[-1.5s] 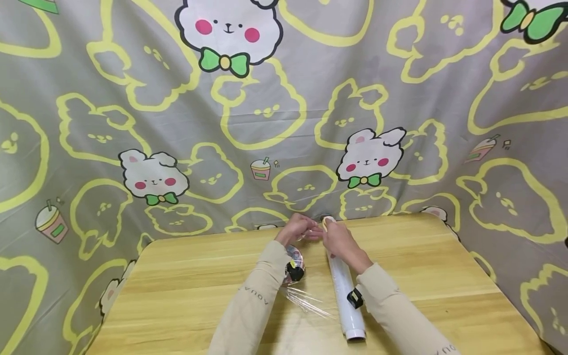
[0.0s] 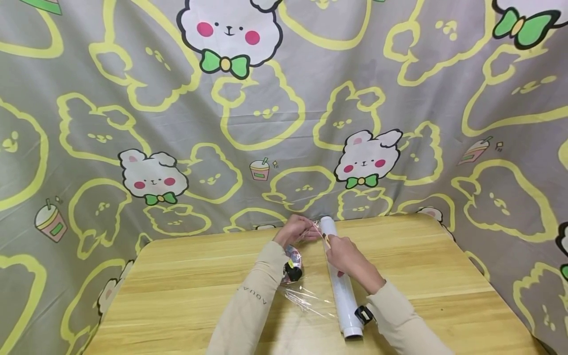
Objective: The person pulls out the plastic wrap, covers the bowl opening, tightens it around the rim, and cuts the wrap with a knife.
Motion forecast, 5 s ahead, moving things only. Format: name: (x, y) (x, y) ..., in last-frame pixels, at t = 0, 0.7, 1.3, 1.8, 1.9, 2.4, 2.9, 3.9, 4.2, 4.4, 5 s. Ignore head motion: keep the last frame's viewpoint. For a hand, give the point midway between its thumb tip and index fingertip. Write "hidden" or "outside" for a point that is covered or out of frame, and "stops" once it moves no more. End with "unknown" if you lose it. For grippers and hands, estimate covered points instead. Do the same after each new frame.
yellow utility knife: (328, 242) (332, 252) (334, 261) (338, 269) (338, 271) (340, 284) (344, 299) (353, 324) (357, 333) (359, 337) (368, 318)
right hand: (331, 247) (332, 259) (335, 269) (341, 281) (341, 283) (345, 297) (348, 312) (353, 335) (357, 345) (363, 353) (362, 323)

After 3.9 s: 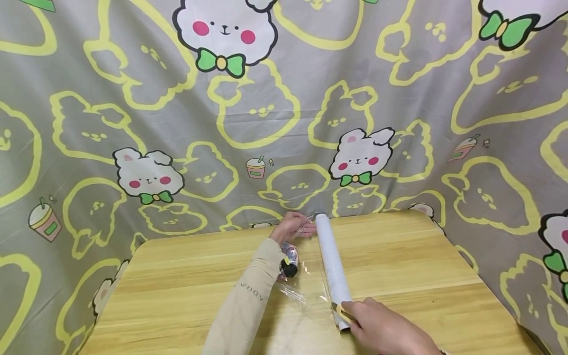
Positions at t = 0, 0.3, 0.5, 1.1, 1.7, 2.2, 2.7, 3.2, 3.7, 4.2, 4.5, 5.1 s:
patterned ceramic bowl: (288, 257) (288, 257) (288, 257) (288, 257) (288, 257) (275, 265) stops
yellow utility knife: (348, 317) (352, 325) (354, 329) (363, 311) (378, 305) (384, 256) (384, 256) (389, 267) (390, 263) (391, 266) stops
clear plastic wrap sheet: (309, 271) (309, 271) (308, 270) (303, 265) stops
left hand: (311, 223) (311, 223) (310, 222) (302, 221) (278, 240) (265, 264) stops
right hand: (348, 327) (352, 337) (358, 344) (357, 315) (373, 304) (380, 251) (382, 244) (387, 255) (390, 255) (388, 253) (390, 256) (348, 262)

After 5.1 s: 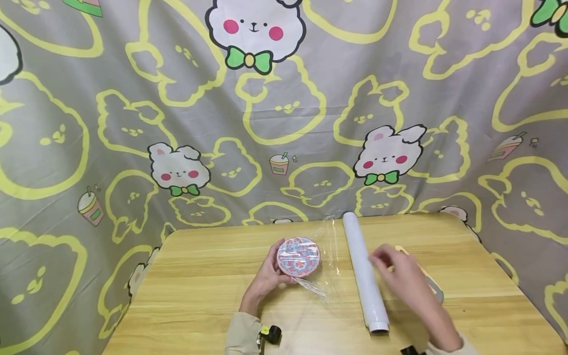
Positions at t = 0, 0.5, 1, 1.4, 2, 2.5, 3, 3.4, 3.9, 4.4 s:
right hand: (372, 263) (327, 294) (334, 297) (327, 295) (321, 291) (319, 284) (315, 279) (324, 272) (338, 257) (326, 260)

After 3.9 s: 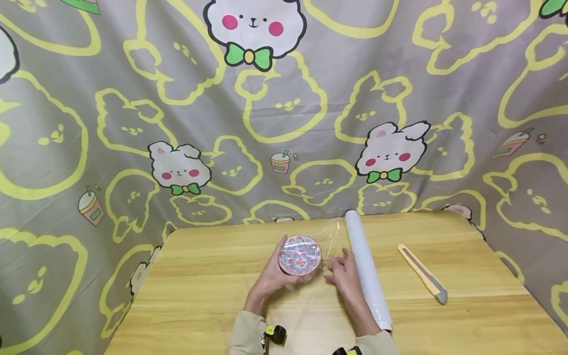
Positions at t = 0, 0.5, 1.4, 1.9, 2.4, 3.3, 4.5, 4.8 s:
roll of plastic wrap: (367, 267) (370, 268) (414, 269) stops
right hand: (340, 256) (327, 260) (330, 261) (327, 263) (328, 271) unknown

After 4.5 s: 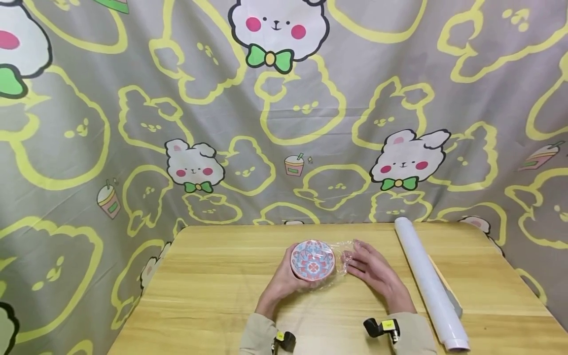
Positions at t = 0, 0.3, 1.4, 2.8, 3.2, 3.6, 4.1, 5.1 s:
clear plastic wrap sheet: (335, 260) (335, 261) (338, 261) (339, 262) (334, 262) (336, 262) (331, 263) (324, 261)
right hand: (354, 244) (344, 244) (357, 238) (355, 249) (341, 256) (347, 256) (343, 262) (338, 263)

